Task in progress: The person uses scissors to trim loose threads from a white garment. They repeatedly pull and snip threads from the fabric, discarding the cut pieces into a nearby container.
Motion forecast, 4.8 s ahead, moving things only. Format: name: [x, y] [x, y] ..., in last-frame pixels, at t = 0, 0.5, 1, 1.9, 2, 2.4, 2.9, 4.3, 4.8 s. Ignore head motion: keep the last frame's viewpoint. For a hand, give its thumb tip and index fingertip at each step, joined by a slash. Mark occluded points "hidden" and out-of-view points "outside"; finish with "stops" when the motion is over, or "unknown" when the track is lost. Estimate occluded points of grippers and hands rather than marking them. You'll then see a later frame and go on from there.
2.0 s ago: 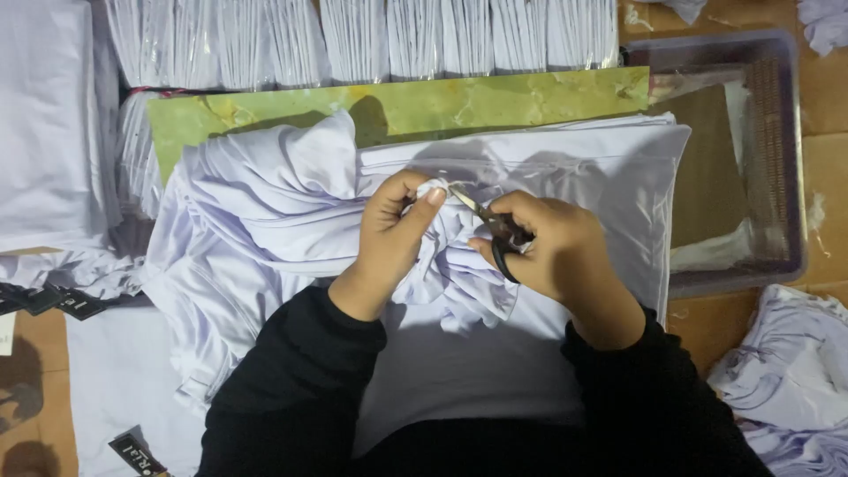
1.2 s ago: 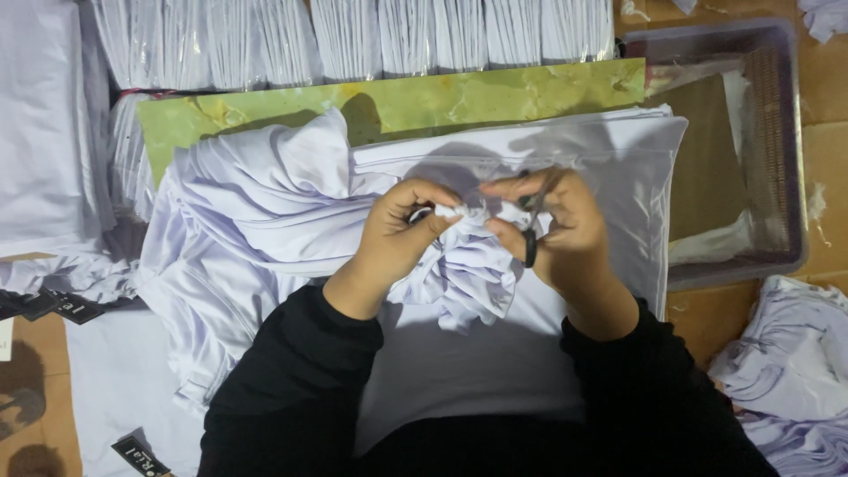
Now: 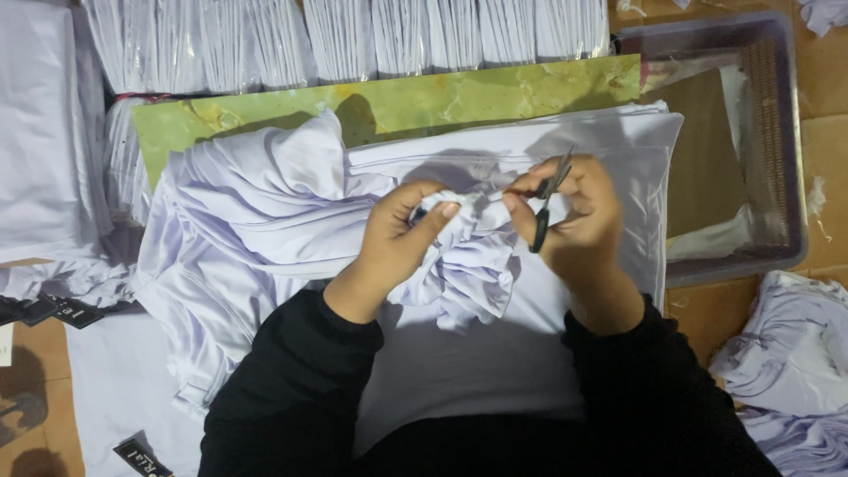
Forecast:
black-handled scissors: [546, 199] [495, 211] [493, 213] [521, 214] [518, 217] [566, 205] [527, 179] [524, 191] [535, 202]
crumpled white garment: [448, 254] [442, 256] [442, 257] [448, 259] [451, 258] [454, 258] [458, 255] [475, 261] [459, 255]
left hand: [454, 202]/[456, 197] [438, 187]/[439, 187] [443, 192]/[444, 192] [459, 217]/[463, 216] [457, 218]/[456, 216] [454, 224]/[450, 213] [422, 193]/[429, 176] [475, 241]/[472, 214] [457, 215]/[460, 202]
right hand: [503, 195]/[533, 176] [482, 218]/[491, 194] [476, 225]/[491, 199] [485, 225]/[508, 189] [475, 228]/[510, 203] [507, 222]/[532, 183] [495, 177]/[510, 148] [495, 199]/[504, 172] [488, 219]/[505, 177]

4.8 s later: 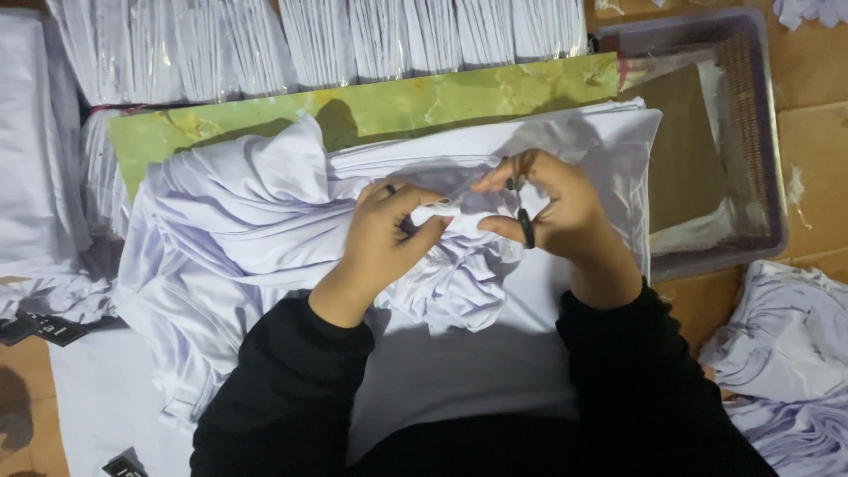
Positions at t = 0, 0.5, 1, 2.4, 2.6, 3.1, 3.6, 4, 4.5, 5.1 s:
black-handled scissors: [518, 203] [505, 204] [525, 191] [536, 173] [491, 211] [473, 214] [487, 207] [473, 211] stops
crumpled white garment: [444, 258] [438, 260] [439, 260] [435, 260] [427, 262] stops
left hand: [442, 218]/[444, 205] [439, 208]/[432, 191] [439, 211]/[440, 210] [434, 203]/[427, 199] [416, 187]/[407, 186] [429, 197]/[420, 189] [415, 186]/[411, 183] [409, 184]/[407, 181] [420, 188]/[419, 182] [424, 200]/[421, 197]
right hand: [473, 221]/[488, 179] [466, 221]/[479, 195] [478, 207]/[494, 185] [493, 174]/[517, 157] [466, 218]/[485, 193] [460, 219]/[476, 199] [464, 220]/[486, 193] [465, 216]/[478, 199] stops

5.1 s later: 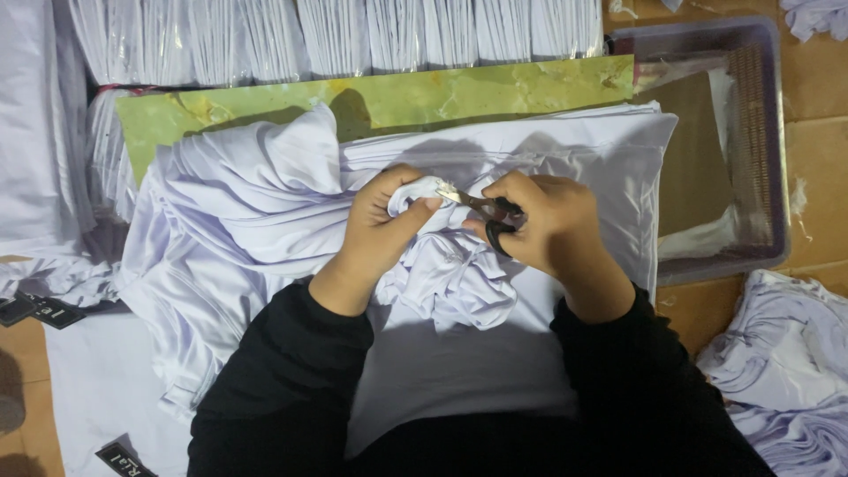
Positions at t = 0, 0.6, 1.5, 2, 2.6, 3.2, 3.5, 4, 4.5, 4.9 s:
black-handled scissors: [486, 208] [518, 197] [571, 172] [529, 222] [512, 227] [510, 217] [510, 221] [538, 194] [497, 210] [493, 211]
left hand: [439, 194]/[435, 191] [445, 204]/[441, 206] [457, 215]/[450, 224] [447, 198]/[427, 218] [459, 226]/[420, 243] [452, 216]/[410, 240] [471, 229]/[470, 191] [467, 211]/[454, 217] [438, 180]/[427, 201] [444, 188]/[432, 204]
right hand: [473, 211]/[490, 194] [485, 196]/[511, 169] [522, 174]/[563, 152] [478, 243]/[484, 227] [466, 215]/[482, 199] [465, 228]/[482, 200] [473, 216]/[490, 200] [491, 191]/[515, 179] [486, 214]/[496, 204] [486, 211]/[495, 202]

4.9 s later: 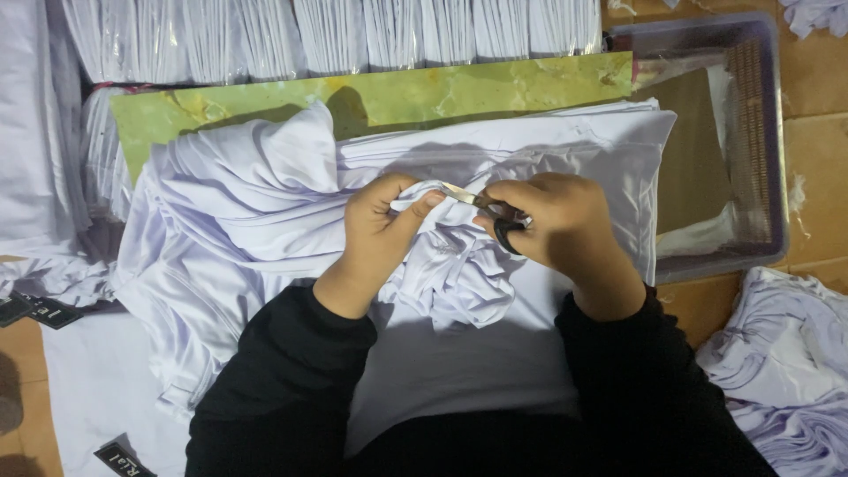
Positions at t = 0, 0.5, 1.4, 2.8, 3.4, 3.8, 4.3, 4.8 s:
black-handled scissors: [492, 209] [488, 210] [600, 152] [527, 191] [495, 193] [511, 217] [521, 191] [484, 202]
crumpled white garment: [447, 258] [448, 260] [467, 269] [453, 252] [444, 254] stops
left hand: [442, 187]/[430, 203] [452, 196]/[438, 206] [485, 246]/[476, 196] [439, 199]/[429, 138] [422, 171]/[425, 186] [464, 205]/[464, 205] [464, 207]/[462, 210] [432, 178]/[432, 190]
right hand: [485, 209]/[493, 201] [483, 207]/[490, 200] [602, 145]/[570, 116] [480, 210]/[496, 180] [477, 191]/[496, 174] [470, 200]/[492, 190] [489, 179]/[511, 168] [477, 198]/[486, 189]

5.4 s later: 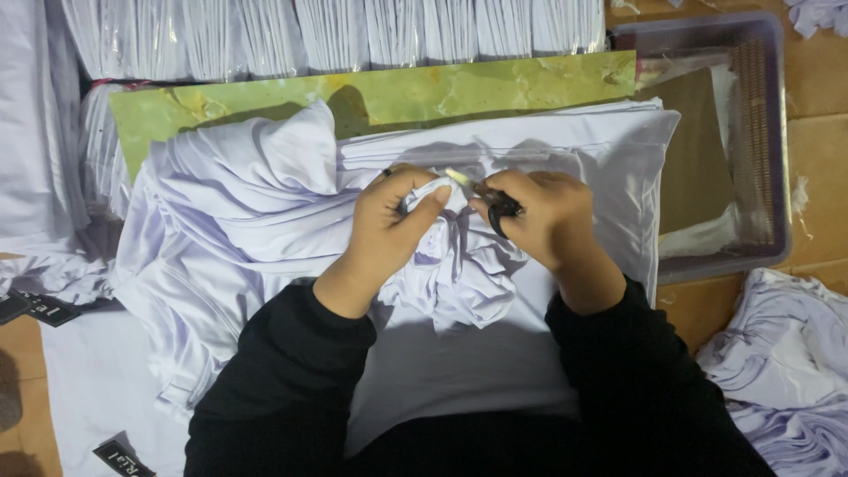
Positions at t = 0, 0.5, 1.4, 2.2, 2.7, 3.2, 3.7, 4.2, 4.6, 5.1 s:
black-handled scissors: [489, 197] [488, 198] [508, 199] [521, 223] [520, 232] [510, 248] [518, 220] [520, 212] [520, 201] [487, 201]
left hand: [450, 188]/[447, 196] [431, 173]/[439, 183] [446, 191]/[448, 190] [464, 216]/[458, 205] [470, 223]/[472, 208] [444, 206]/[434, 210] [458, 217]/[449, 203] [466, 207]/[460, 198] [436, 178]/[436, 181] [441, 179]/[437, 185]
right hand: [481, 197]/[489, 187] [471, 196]/[487, 178] [484, 190]/[498, 179] [481, 233]/[505, 204] [484, 233]/[508, 222] [469, 239]/[489, 223] [476, 212]/[489, 196] [478, 198]/[505, 181] [486, 190]/[505, 175] [478, 196]/[489, 188]

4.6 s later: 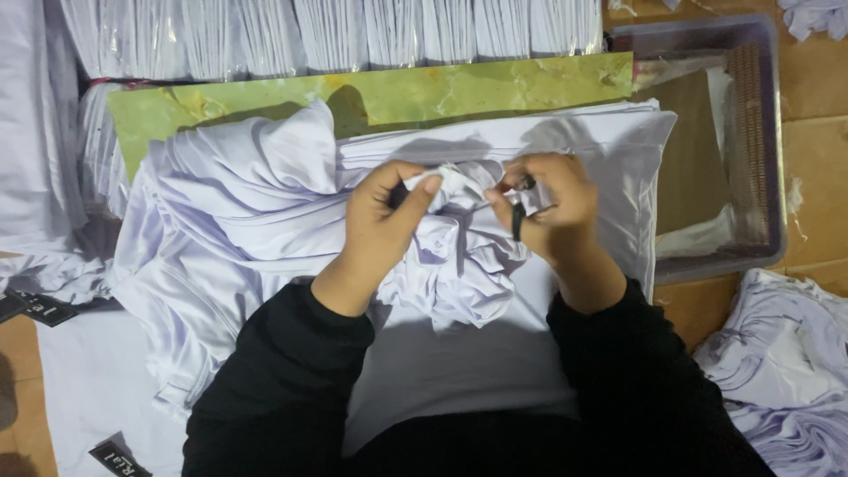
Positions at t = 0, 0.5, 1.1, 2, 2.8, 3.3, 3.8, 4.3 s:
black-handled scissors: [518, 201] [486, 201] [489, 200] [486, 205] [511, 175] [607, 143] [525, 200] [536, 194]
crumpled white garment: [448, 253] [445, 254] [445, 254] [445, 257] [456, 273] [466, 261] [452, 255] [456, 258]
left hand: [435, 179]/[435, 181] [440, 179]/[436, 185] [428, 173]/[426, 184] [438, 186]/[432, 183] [452, 248]/[432, 266] [472, 219]/[456, 165] [445, 188]/[457, 194] [465, 214]/[472, 192]
right hand: [484, 190]/[504, 175] [476, 196]/[488, 188] [473, 201]/[487, 187] [467, 209]/[483, 194] [501, 174]/[495, 151] [592, 137]/[596, 105] [469, 209]/[490, 179] [485, 197]/[505, 178]

